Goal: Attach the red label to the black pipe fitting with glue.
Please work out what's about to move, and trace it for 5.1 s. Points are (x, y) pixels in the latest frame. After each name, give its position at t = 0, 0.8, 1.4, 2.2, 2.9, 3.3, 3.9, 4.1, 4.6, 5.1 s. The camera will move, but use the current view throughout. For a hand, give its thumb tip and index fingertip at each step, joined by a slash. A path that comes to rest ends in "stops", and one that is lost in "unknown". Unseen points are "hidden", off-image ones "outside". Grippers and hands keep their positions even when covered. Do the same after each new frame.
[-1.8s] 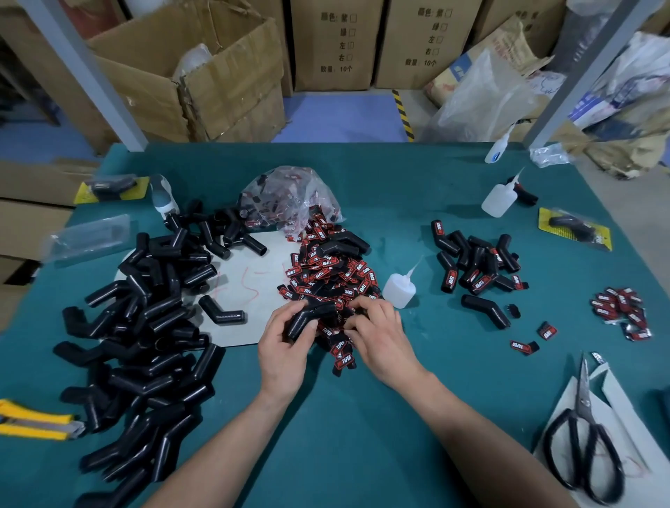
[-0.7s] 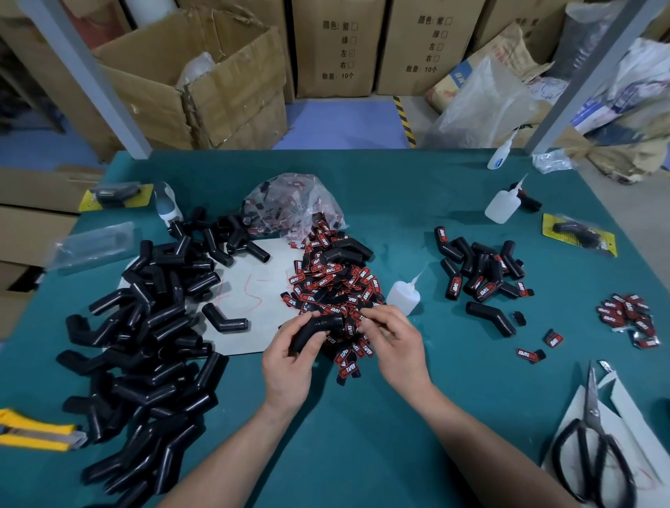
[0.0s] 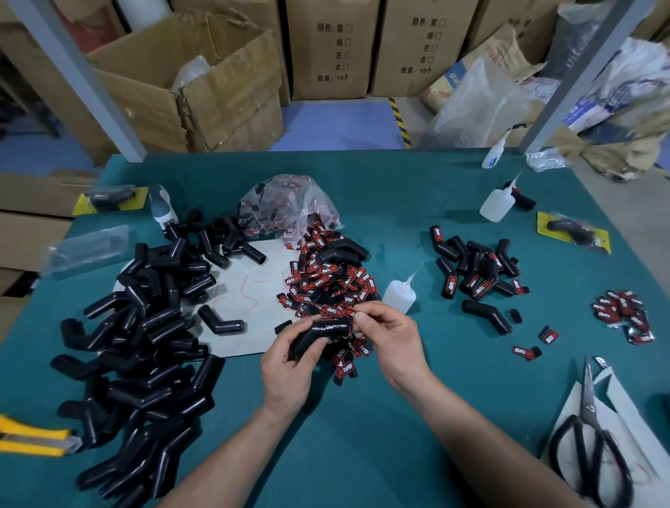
small red label: (353, 315) (349, 321) (336, 331) (331, 335) (330, 336) (330, 327) (334, 332) stops
right hand: (356, 317)/(352, 309) (353, 320)/(349, 314) (345, 328)/(340, 325) (343, 335)/(341, 328) (343, 334)/(341, 328) (356, 319)/(353, 307) (335, 337)/(340, 344) (334, 338)/(346, 351) (334, 340)/(335, 343) (337, 337)/(331, 344)

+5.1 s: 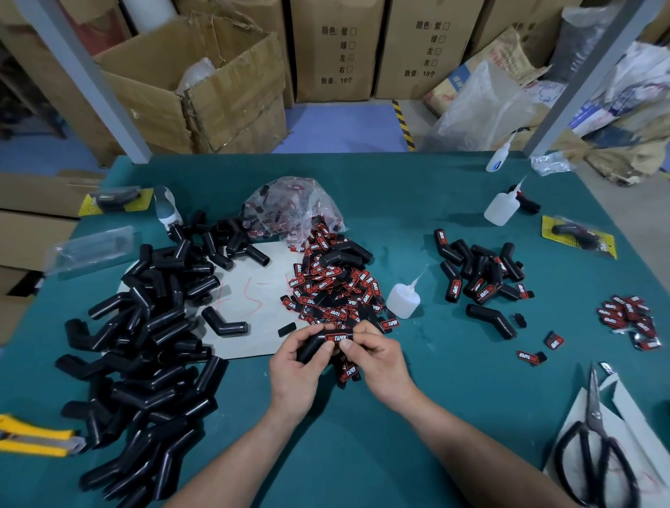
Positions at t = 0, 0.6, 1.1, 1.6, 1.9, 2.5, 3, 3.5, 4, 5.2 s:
black angled pipe fitting: (320, 338) (322, 342) (323, 342) (321, 345) (320, 346) (325, 349) (326, 346) (327, 346) (326, 345) (331, 348)
small red label: (338, 338) (341, 342) (341, 342) (340, 346) stops
left hand: (329, 341)/(322, 324) (328, 349)/(325, 332) (327, 348)/(325, 331) (327, 348)/(324, 335) (325, 347)/(323, 335) (324, 352)/(329, 348) (325, 348)/(331, 343) (327, 346)/(332, 342) (328, 345)/(333, 342) (337, 350)/(338, 346)

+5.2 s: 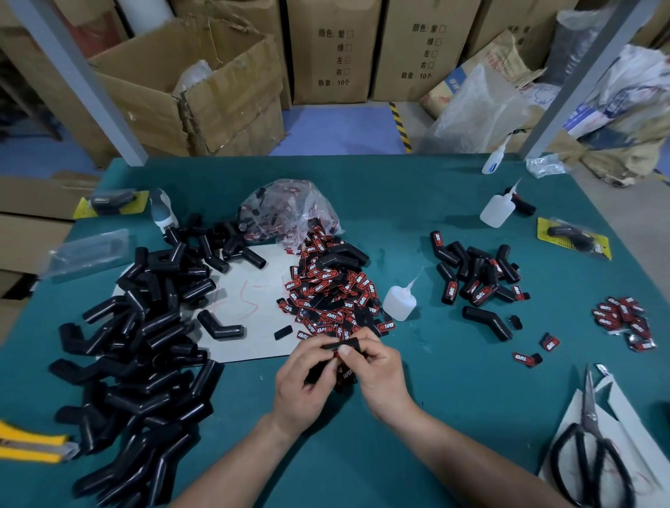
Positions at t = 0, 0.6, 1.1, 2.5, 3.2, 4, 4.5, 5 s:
small red label: (340, 352) (339, 351) (337, 349) (346, 350) (334, 339) (335, 350) (335, 351) hidden
left hand: (333, 354)/(334, 349) (328, 351)/(332, 345) (322, 348)/(325, 343) (333, 353)/(326, 333) (323, 347)/(318, 334) (334, 352)/(324, 341) stops

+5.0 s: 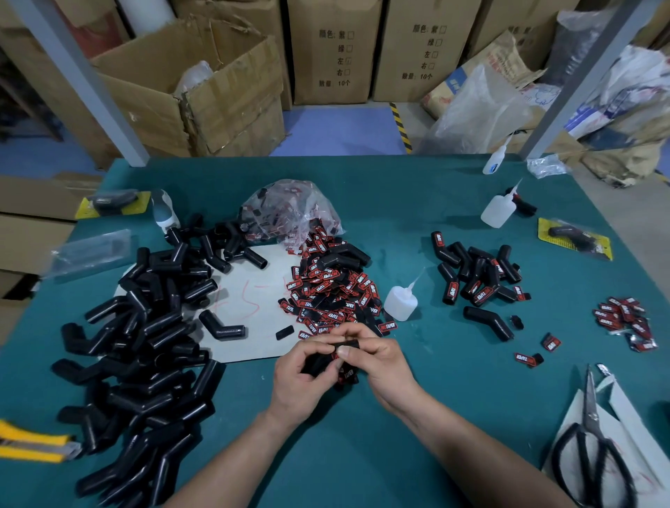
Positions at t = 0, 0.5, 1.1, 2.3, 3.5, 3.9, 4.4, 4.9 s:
right hand: (338, 348)/(333, 353) (339, 349)/(334, 352) (345, 340)/(343, 350) (347, 340)/(344, 350) (348, 343)/(350, 358) (341, 346)/(340, 356) (348, 345)/(349, 361) (351, 338)/(347, 349)

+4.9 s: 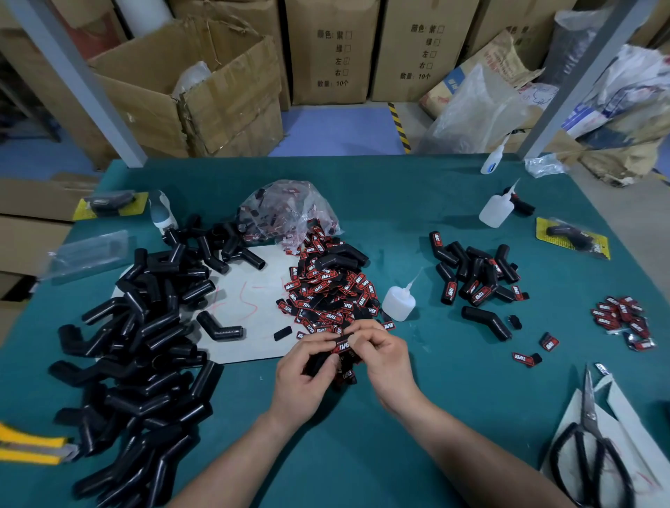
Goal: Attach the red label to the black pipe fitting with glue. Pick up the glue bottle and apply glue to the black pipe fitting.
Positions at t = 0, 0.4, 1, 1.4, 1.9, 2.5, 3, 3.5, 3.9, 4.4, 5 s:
black angled pipe fitting: (325, 351) (320, 346) (338, 388) (335, 402) stops
small red label: (341, 346) (337, 342) (348, 379) (347, 394) stops
black angled pipe fitting: (217, 331) (217, 331) (217, 331) (217, 331) (323, 347) (334, 343) (321, 344) (316, 336) (314, 335) (318, 337) (321, 339)
white squeeze glue bottle: (398, 303) (398, 303) (398, 303) (398, 303) (398, 303) (398, 303) (398, 303) (378, 321) (409, 307) (402, 304) (409, 317)
left hand: (332, 351)/(332, 339) (326, 352)/(325, 343) (303, 343)/(313, 348) (286, 340)/(295, 327) (304, 342)/(317, 331) (325, 352)/(319, 341) (325, 350)/(320, 326) (314, 339)/(309, 319) (321, 342)/(309, 320) (325, 343)/(316, 321) (327, 344)/(318, 321)
right hand: (349, 339)/(345, 349) (340, 343)/(336, 350) (341, 387)/(335, 371) (329, 360)/(328, 355) (330, 352)/(336, 319) (340, 347)/(348, 320) (369, 334)/(386, 317) (368, 326)/(374, 305) (411, 302)/(406, 300) (401, 299)/(399, 299) (410, 308)/(409, 317)

